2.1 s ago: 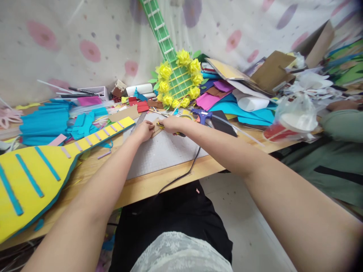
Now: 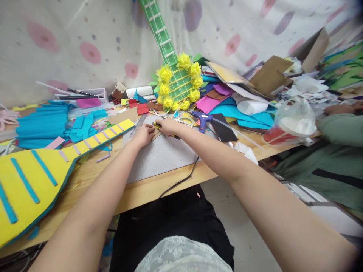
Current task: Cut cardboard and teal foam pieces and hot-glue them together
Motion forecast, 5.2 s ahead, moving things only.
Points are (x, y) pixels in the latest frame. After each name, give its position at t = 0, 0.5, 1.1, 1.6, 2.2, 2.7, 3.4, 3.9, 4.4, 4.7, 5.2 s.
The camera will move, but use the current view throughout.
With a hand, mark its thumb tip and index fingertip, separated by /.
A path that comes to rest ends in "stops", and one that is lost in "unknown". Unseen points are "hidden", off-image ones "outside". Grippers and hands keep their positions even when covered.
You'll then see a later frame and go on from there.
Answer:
yellow and black utility knife: (167, 131) (165, 130) (179, 136) (183, 134) (170, 124) (167, 126) (168, 127) (172, 135) stops
small brown cardboard rectangles: (156, 132) (156, 132) (157, 129) (157, 129) (157, 129) (155, 130) (156, 130) (153, 132) (141, 135) (145, 130) (150, 134)
left hand: (154, 133)/(156, 131) (154, 133)/(156, 132) (154, 133)/(156, 132) (155, 134)/(156, 134) (155, 132)/(150, 125) (150, 130)/(144, 120) (157, 135)/(151, 128) (151, 132)/(152, 128) (141, 132)/(139, 127) (142, 128)/(140, 124) (145, 133)/(147, 129)
right hand: (162, 130)/(156, 124) (166, 131)/(161, 129) (173, 134)/(167, 132) (174, 134)/(167, 128) (169, 127)/(170, 117) (166, 131)/(170, 120) (166, 131)/(170, 125) (153, 122)/(152, 122) (157, 107)/(159, 103) (145, 122)/(145, 118) (152, 129)/(150, 126)

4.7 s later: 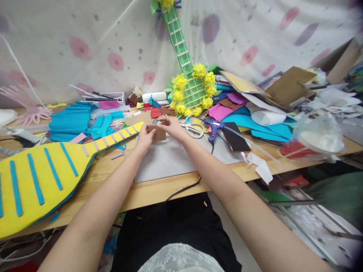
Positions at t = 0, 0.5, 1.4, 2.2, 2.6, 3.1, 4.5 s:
small brown cardboard rectangles: (158, 133) (162, 137) (162, 138) (163, 138) (163, 139) (163, 139) (160, 134)
left hand: (156, 131)/(154, 127) (158, 135)/(159, 132) (161, 139)/(160, 135) (161, 140)/(160, 135) (161, 139)/(160, 136) (161, 138)/(159, 137) (158, 136)/(157, 132)
right hand: (159, 125)/(159, 121) (165, 132)/(163, 129) (164, 136)/(164, 133) (164, 136)/(166, 134) stops

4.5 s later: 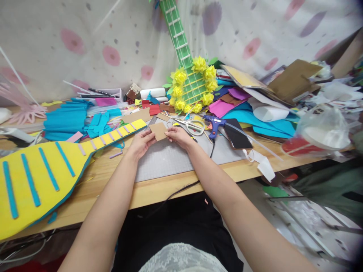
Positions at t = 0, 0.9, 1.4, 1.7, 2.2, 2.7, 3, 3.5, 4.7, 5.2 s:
yellow and black utility knife: (191, 137) (191, 137) (191, 137) (191, 137) (191, 137) (191, 137) (191, 137) (191, 137) (191, 137) (183, 131)
small brown cardboard rectangles: (159, 131) (159, 132) (159, 133) (159, 132) (158, 133) (162, 137) stops
left hand: (156, 133)/(156, 129) (156, 135)/(156, 131) (156, 135)/(156, 131) (153, 132)/(155, 130) (149, 130)/(153, 130) (160, 140)/(163, 137) (159, 141)/(163, 137) (161, 143)/(162, 138) stops
right hand: (163, 133)/(167, 133) (163, 135)/(167, 134) (163, 135)/(166, 134) (163, 135)/(166, 133) (163, 136)/(166, 134) (164, 139)/(166, 136) (162, 140)/(166, 138) (168, 140)/(165, 136) (225, 132)/(217, 129) (187, 133)/(182, 133)

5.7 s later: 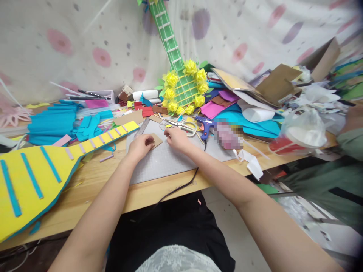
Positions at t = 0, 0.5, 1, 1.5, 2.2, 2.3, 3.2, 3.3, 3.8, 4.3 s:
yellow and black utility knife: (175, 135) (181, 139) (181, 139) (173, 134) (160, 138) (160, 138) (165, 141) (165, 141) (171, 143) (174, 146)
right hand: (170, 136)/(165, 136) (164, 137)/(158, 134) (166, 138)/(160, 133) (170, 136)/(173, 128) (158, 137)/(156, 135) (158, 139)/(156, 136) (163, 141)/(158, 139) (164, 141)/(159, 140) (168, 143)/(162, 141) (171, 146)/(164, 142)

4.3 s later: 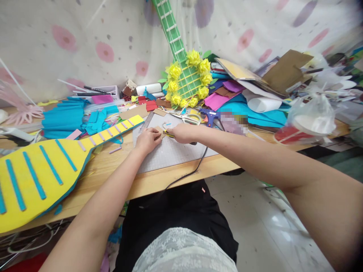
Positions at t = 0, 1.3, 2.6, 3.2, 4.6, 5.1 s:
yellow and black utility knife: (179, 137) (165, 130) (166, 131) (172, 135) (181, 123) (176, 119)
right hand: (175, 137)/(168, 134) (163, 131)/(161, 128) (163, 133)/(161, 130) (171, 135)/(166, 133) (181, 124)/(173, 118) (169, 129)/(169, 123)

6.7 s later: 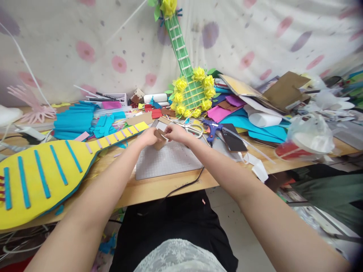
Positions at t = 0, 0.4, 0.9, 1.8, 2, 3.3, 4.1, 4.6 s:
small brown cardboard rectangles: (159, 141) (159, 142) (160, 141) (158, 135) (159, 136) (164, 134) (170, 124) (162, 125)
larger brown cardboard sheet: (140, 119) (140, 119) (140, 119) (140, 119) (140, 119) (144, 117) (161, 125) (157, 124)
left hand: (160, 141)/(159, 135) (160, 141)/(159, 136) (159, 142)/(159, 138) (156, 130)/(154, 129) (153, 129)/(155, 130) (136, 124)/(134, 117) (162, 136)/(162, 131) (163, 139)/(157, 130)
right hand: (165, 137)/(164, 136) (166, 136)/(166, 135) (169, 131)/(168, 130) (162, 131)/(160, 131) (164, 134)/(161, 130) (169, 130)/(166, 130) (175, 124)/(175, 128) (167, 128)/(169, 134)

